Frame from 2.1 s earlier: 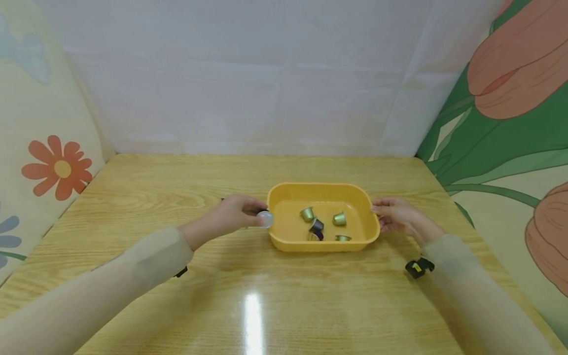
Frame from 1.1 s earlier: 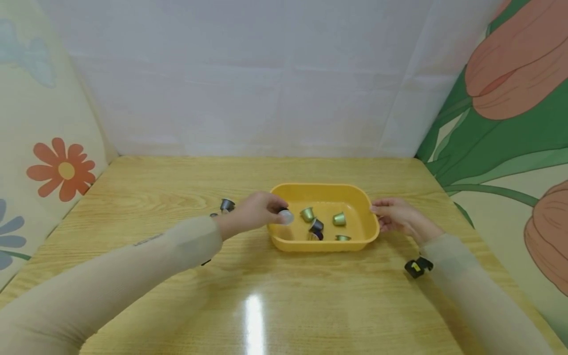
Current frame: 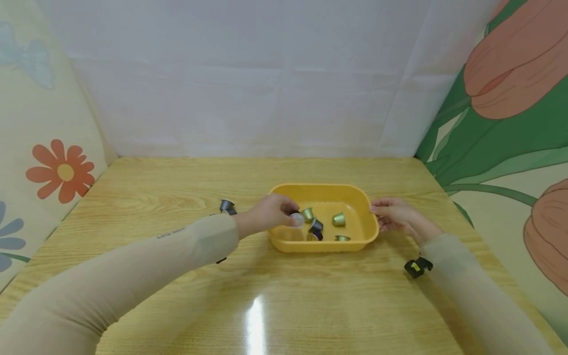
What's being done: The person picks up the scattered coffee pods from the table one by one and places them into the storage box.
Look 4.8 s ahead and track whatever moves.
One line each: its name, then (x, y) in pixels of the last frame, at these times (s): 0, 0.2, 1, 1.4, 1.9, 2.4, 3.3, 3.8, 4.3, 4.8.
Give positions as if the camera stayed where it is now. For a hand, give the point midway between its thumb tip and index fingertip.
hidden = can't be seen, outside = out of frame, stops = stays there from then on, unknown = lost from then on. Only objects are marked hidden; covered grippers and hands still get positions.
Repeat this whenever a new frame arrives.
black coffee pod with silver lid: (296, 219) (297, 219) (293, 237) stops
left hand: (289, 216) (289, 217) (276, 212) (263, 210) (243, 211) (228, 207) (205, 214) (206, 216) (209, 218) (210, 221)

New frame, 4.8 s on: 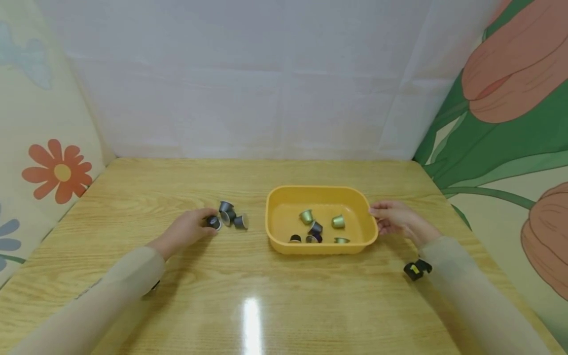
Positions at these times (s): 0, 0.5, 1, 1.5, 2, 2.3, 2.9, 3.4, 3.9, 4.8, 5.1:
dark gray coffee pod: (213, 222) (213, 222) (209, 219) (212, 218) (218, 213) (222, 209) (230, 204) (247, 205) (257, 205) (276, 202) (281, 201)
left hand: (209, 222) (208, 222) (204, 217) (207, 217) (213, 213) (217, 209) (226, 203) (241, 204) (251, 203) (271, 203) (276, 204)

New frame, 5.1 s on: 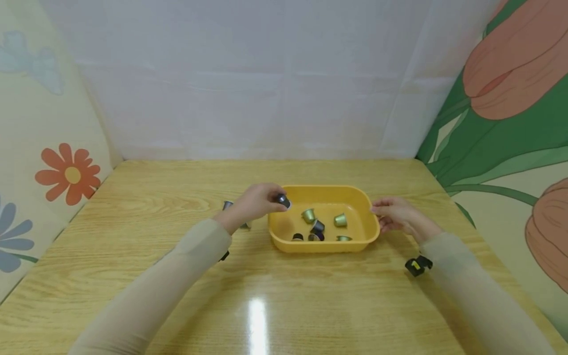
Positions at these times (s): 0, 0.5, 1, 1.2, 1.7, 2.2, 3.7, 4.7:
dark gray coffee pod: (283, 200) (288, 201) (289, 201) (291, 201) (297, 218) stops
left hand: (278, 203) (284, 203) (284, 202) (286, 202) (281, 199) (267, 201) (227, 208) (224, 213)

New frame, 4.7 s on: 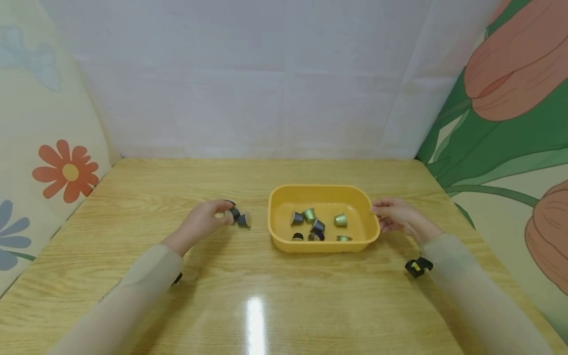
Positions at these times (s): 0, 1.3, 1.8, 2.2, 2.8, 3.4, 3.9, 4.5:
dark gray coffee pod: (234, 214) (242, 215) (238, 213) (237, 213) (247, 211) (251, 205) (261, 203) (273, 202)
left hand: (224, 212) (231, 215) (228, 212) (228, 212) (237, 211) (240, 205) (251, 203) (261, 202)

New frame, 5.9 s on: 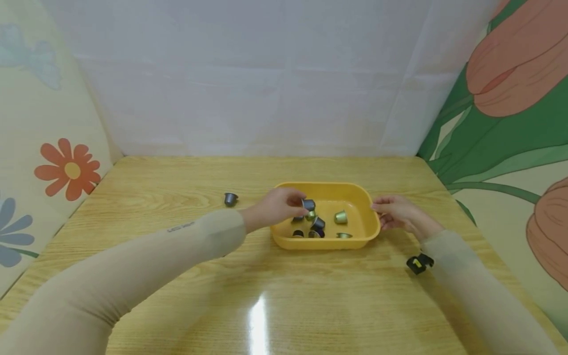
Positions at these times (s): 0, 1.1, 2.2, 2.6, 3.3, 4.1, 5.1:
dark gray coffee pod: (309, 205) (327, 203) (335, 200) (337, 201) (329, 203) stops
left hand: (298, 205) (316, 202) (325, 199) (326, 200) (323, 193) (294, 193) (266, 197)

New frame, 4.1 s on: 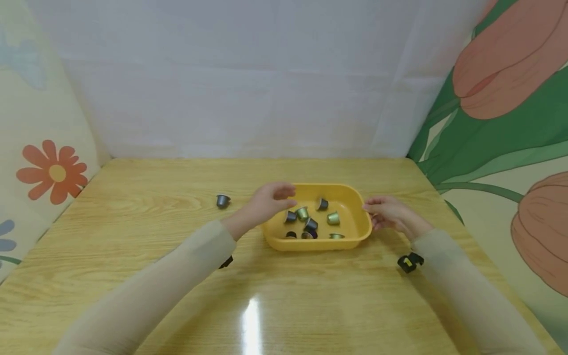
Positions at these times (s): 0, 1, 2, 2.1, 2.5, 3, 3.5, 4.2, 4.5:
left hand: (287, 194) (260, 198) (240, 212) (239, 214) (236, 219) (237, 218) (239, 221) (239, 223) (235, 215)

